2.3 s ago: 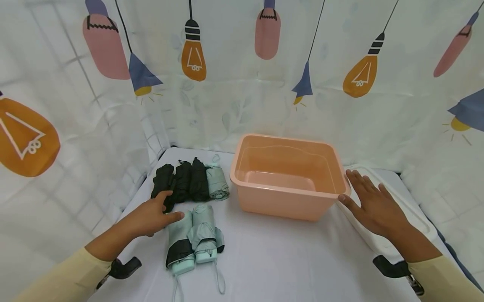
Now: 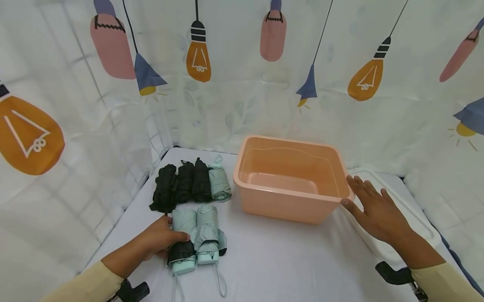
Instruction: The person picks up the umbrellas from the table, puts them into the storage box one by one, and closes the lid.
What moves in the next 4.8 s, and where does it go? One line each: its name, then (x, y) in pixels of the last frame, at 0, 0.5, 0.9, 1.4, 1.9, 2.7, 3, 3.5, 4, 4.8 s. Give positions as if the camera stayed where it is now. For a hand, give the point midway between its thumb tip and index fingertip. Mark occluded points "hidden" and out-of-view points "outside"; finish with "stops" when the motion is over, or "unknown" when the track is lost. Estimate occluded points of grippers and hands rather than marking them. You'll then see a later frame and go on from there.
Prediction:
mint folded umbrella with black band: (182, 241) (182, 239) (179, 232) (180, 214) (186, 201) (199, 183) (203, 180) (210, 175) (219, 169) (232, 162)
left hand: (170, 231) (169, 225) (167, 216) (165, 198) (171, 183) (184, 166) (188, 163) (195, 157) (205, 150) (218, 144)

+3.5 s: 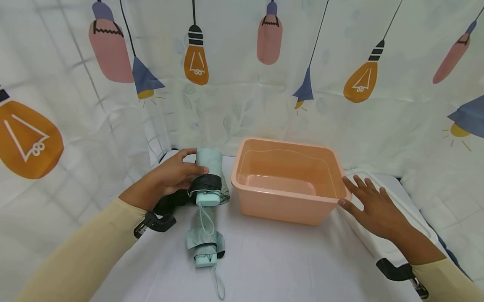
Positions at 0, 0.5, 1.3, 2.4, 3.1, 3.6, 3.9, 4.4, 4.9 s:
mint folded umbrella with black band: (208, 177) (217, 170) (230, 163) (239, 160) (264, 179) stops
left hand: (193, 159) (203, 152) (216, 146) (227, 144) (219, 150) (209, 163) (204, 171) (187, 188) (183, 206)

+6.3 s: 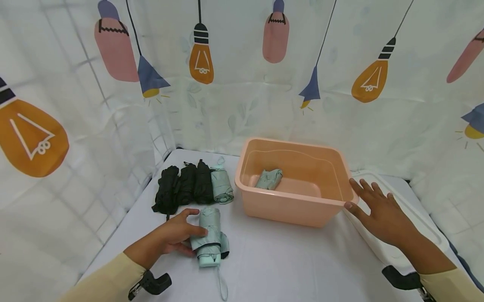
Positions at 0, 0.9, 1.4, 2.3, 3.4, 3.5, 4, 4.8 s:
mint folded umbrella: (209, 237) (215, 236) (218, 236) (218, 236) (239, 232) (241, 232) (244, 231) (228, 226)
left hand: (194, 225) (201, 227) (205, 227) (205, 227) (222, 223) (224, 224) (227, 221) (213, 210)

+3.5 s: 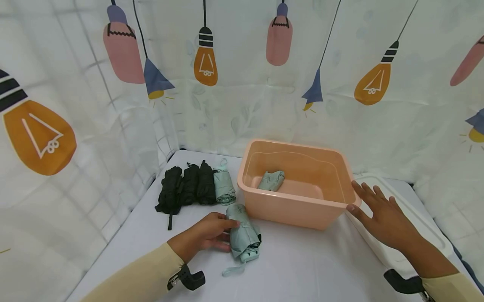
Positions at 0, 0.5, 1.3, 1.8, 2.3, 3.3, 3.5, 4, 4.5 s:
mint folded umbrella: (243, 232) (246, 232) (230, 226) (219, 201) (221, 183) (230, 167) (234, 165) (241, 162) (247, 160)
left hand: (226, 224) (229, 222) (215, 210) (204, 183) (208, 164) (218, 148) (221, 148) (230, 145) (236, 145)

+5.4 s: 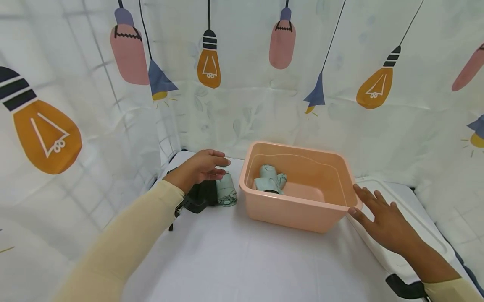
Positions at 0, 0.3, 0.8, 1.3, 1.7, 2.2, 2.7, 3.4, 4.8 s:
black folded umbrella: (172, 191) (172, 191) (172, 191) (172, 191) (172, 191) (171, 191) (171, 191) (170, 187) (193, 163)
left hand: (219, 160) (208, 162) (185, 164) (165, 167) (160, 175) (161, 183) (159, 185) (157, 179) (173, 153)

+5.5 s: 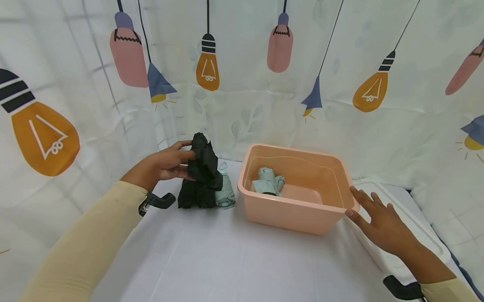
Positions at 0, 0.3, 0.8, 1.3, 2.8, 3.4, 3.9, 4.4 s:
black folded umbrella: (204, 162) (212, 161) (223, 160) (237, 159) (305, 193) stops
left hand: (185, 149) (193, 147) (205, 144) (220, 142) (230, 154) (216, 161) (197, 165) (181, 168)

